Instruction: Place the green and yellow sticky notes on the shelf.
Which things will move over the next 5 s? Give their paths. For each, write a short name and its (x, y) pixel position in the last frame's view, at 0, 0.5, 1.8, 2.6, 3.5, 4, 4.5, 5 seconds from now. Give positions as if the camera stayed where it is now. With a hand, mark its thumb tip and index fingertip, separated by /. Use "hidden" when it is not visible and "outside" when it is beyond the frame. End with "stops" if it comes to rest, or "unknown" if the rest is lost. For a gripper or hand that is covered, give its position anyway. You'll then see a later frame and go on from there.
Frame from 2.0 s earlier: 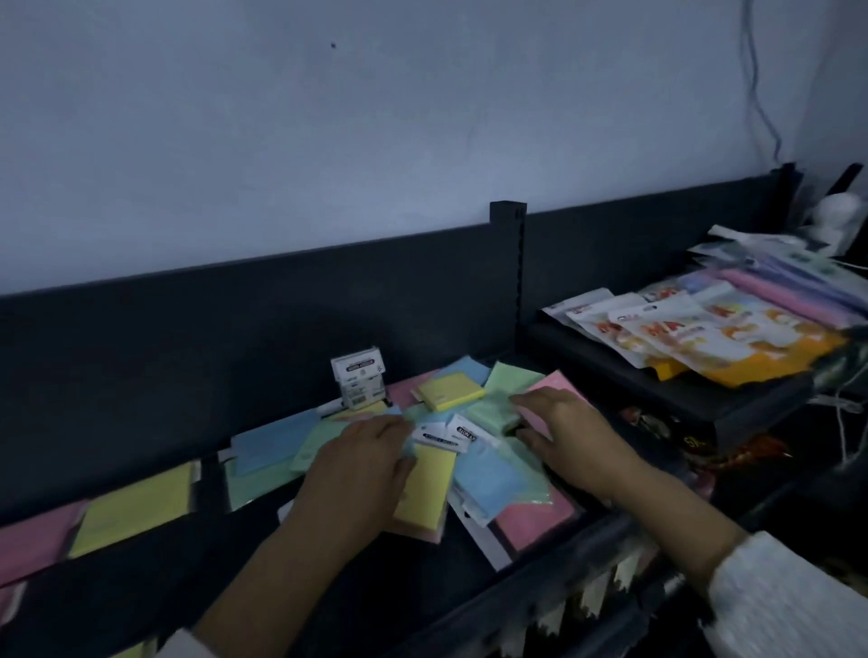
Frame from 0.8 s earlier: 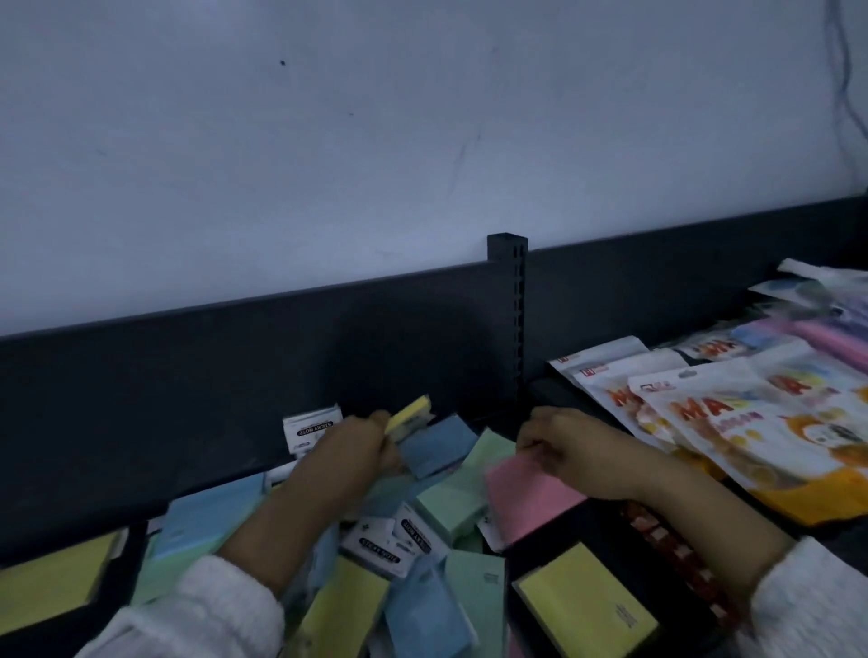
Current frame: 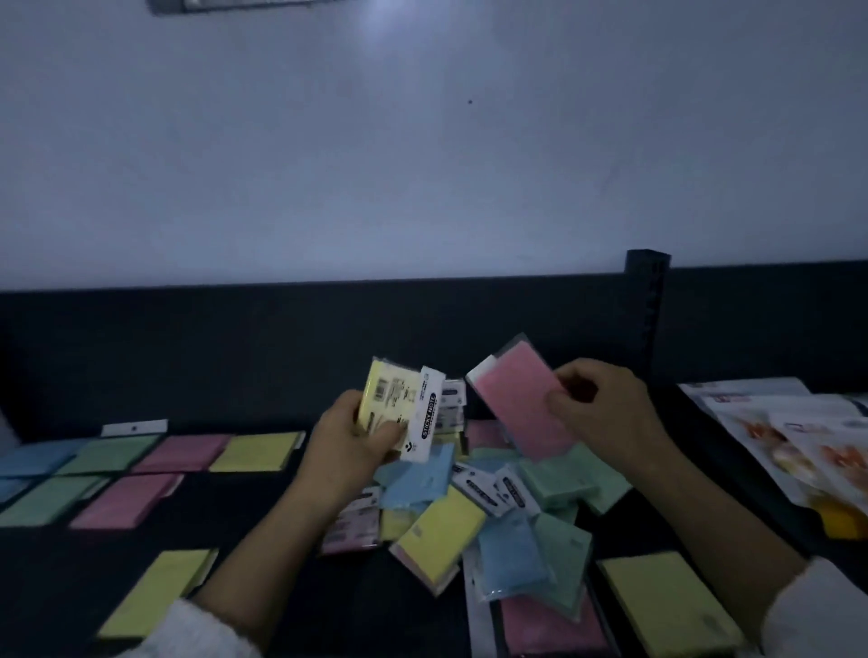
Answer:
yellow sticky note pack: (397, 404) (282, 455) (203, 498) (208, 506) stops
pink sticky note pack: (522, 397) (424, 417) (248, 397) (218, 399) (171, 420) (170, 448) (176, 447) (185, 448)
left hand: (395, 420)/(394, 410) (282, 467)/(279, 445) (174, 505)/(217, 470) (180, 408)/(188, 385) (109, 426)/(123, 411) (66, 504)/(110, 457) (61, 501)/(105, 458) (110, 475)/(152, 436)
right hand: (550, 397)/(544, 393) (451, 411)/(444, 395) (264, 392)/(262, 388) (233, 397)/(231, 394) (197, 416)/(191, 410) (168, 435)/(186, 422) (141, 462)/(167, 462) (185, 440)/(218, 420)

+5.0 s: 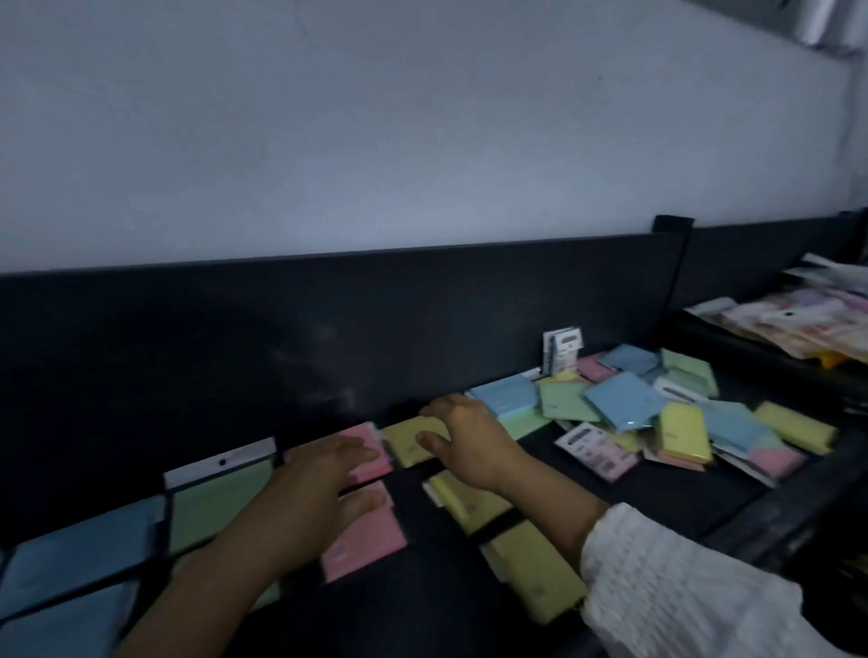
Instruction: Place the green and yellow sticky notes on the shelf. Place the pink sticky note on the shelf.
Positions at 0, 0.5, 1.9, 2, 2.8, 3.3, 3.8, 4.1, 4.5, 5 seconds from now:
square blue sticky note pack: (624, 400) (624, 400) (634, 372) (624, 374) (616, 387) (588, 379) (508, 459) (389, 526) outside (117, 637)
small green sticky note pack: (689, 383) (689, 383) (687, 358) (688, 357) (682, 361) (680, 350) (621, 394) (523, 425) (320, 504) (269, 516)
left hand: (390, 489)/(388, 436) (612, 454)/(599, 402) (651, 399)/(637, 356) (653, 399)/(616, 360) (617, 380)/(587, 339) (580, 369)/(569, 337) (499, 438)/(495, 419) (366, 494)/(366, 477) (97, 544)/(108, 578) (99, 578)/(109, 536)
right hand: (417, 432)/(419, 405) (636, 405)/(629, 383) (679, 372)/(672, 339) (676, 370)/(667, 331) (667, 377)/(655, 331) (656, 371)/(646, 323) (598, 423)/(575, 357) (499, 456)/(479, 378) (303, 537)/(300, 437) (258, 543)/(263, 444)

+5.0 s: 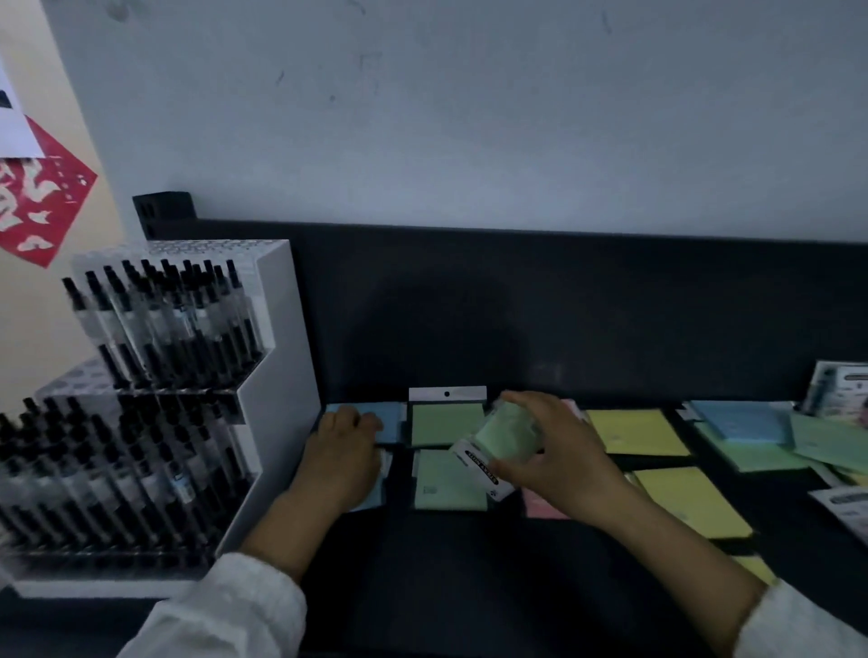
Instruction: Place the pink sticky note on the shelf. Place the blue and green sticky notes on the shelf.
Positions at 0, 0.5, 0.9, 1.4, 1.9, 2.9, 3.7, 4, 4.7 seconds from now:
square blue sticky note pack: (372, 486) (349, 478) stops
small green sticky note pack: (502, 438) (466, 457) (461, 518) (454, 585) (450, 577) stops
left hand: (371, 441)/(376, 417) (454, 451)/(461, 426) (437, 488)/(427, 465) (426, 553)/(423, 511) (526, 527)/(524, 513) outside outside outside outside
right hand: (484, 458)/(496, 384) (457, 507)/(462, 402) (453, 558)/(457, 499) (447, 616)/(449, 512) (547, 559)/(539, 493) outside outside outside outside

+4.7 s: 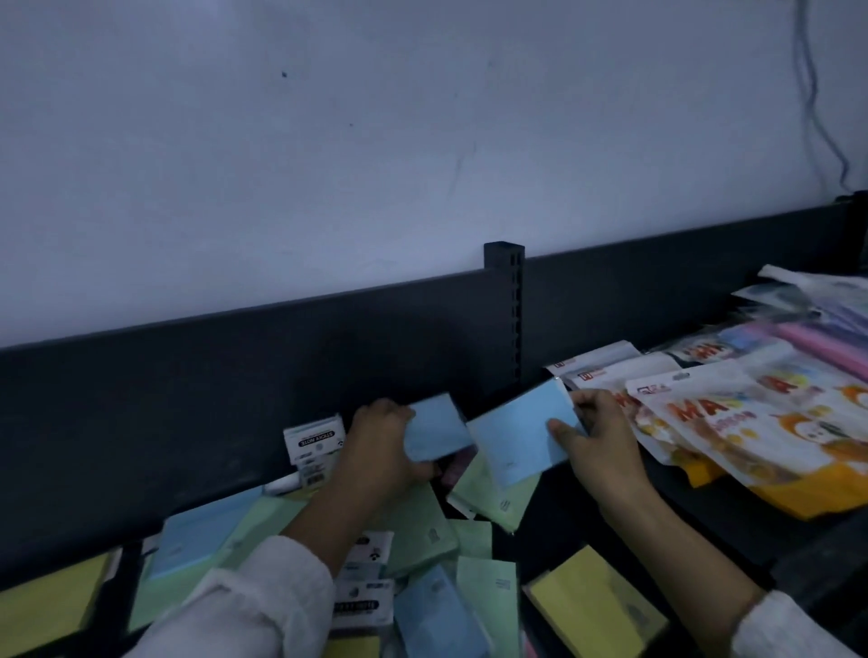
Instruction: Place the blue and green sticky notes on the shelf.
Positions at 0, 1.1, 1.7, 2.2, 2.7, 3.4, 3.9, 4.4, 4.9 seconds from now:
large blue sticky note pack: (525, 431) (126, 529) outside outside outside outside outside stops
blue sticky note pack: (434, 427) outside outside outside outside outside hidden hidden hidden
left hand: (446, 465)/(414, 433) outside outside outside outside outside outside outside outside/(262, 577)
right hand: (550, 416)/(562, 399) (189, 491)/(193, 454) outside outside outside outside outside outside (378, 567)/(382, 516)

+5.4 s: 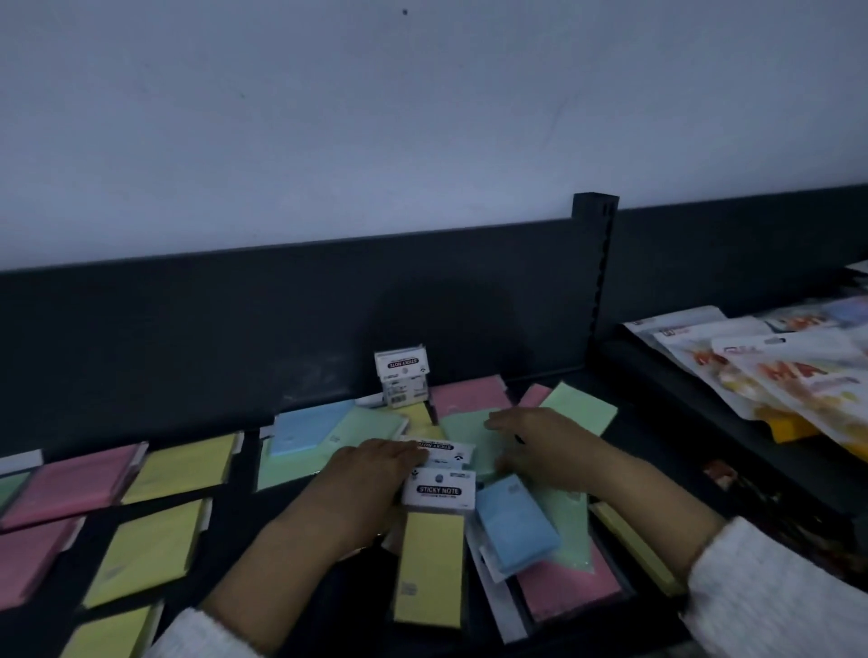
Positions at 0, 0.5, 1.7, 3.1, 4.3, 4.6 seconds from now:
blue sticky note pack with white header: (442, 454) (404, 413) (342, 455) outside outside outside
large green sticky note pack: (472, 433) (468, 438) (451, 438) outside outside outside
left hand: (405, 487)/(433, 433) (366, 423)/(386, 409) (316, 487)/(315, 446) outside outside outside
right hand: (491, 457)/(481, 411) (467, 462)/(465, 428) (460, 444)/(436, 435) outside outside outside

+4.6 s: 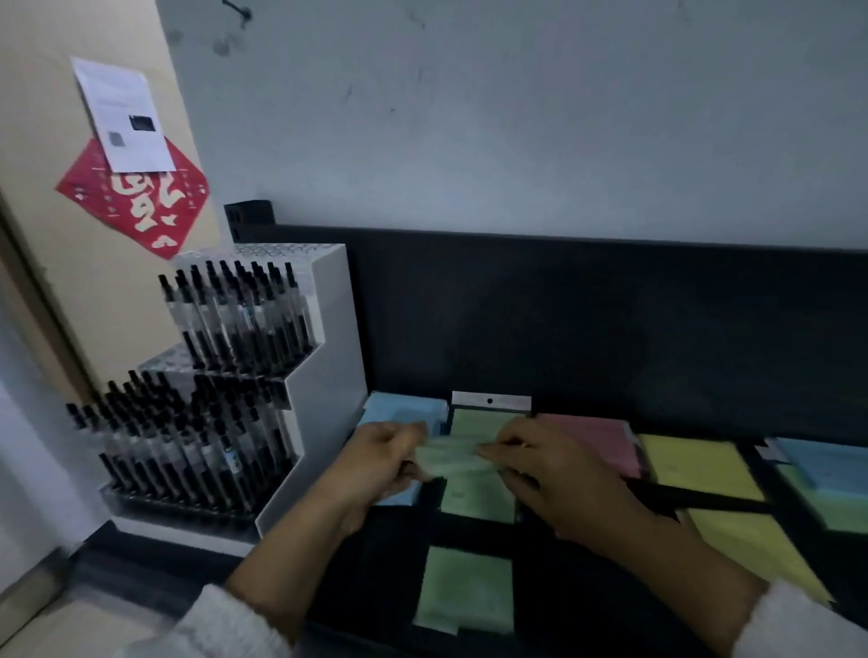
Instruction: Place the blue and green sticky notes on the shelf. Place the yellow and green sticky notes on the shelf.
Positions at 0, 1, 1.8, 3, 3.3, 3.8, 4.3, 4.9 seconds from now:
large green sticky note pack: (454, 456) (487, 428) stops
left hand: (428, 419)/(436, 445) (413, 455)/(419, 455) outside outside outside outside outside outside
right hand: (498, 471)/(475, 456) (542, 438)/(523, 416) outside outside outside outside outside outside

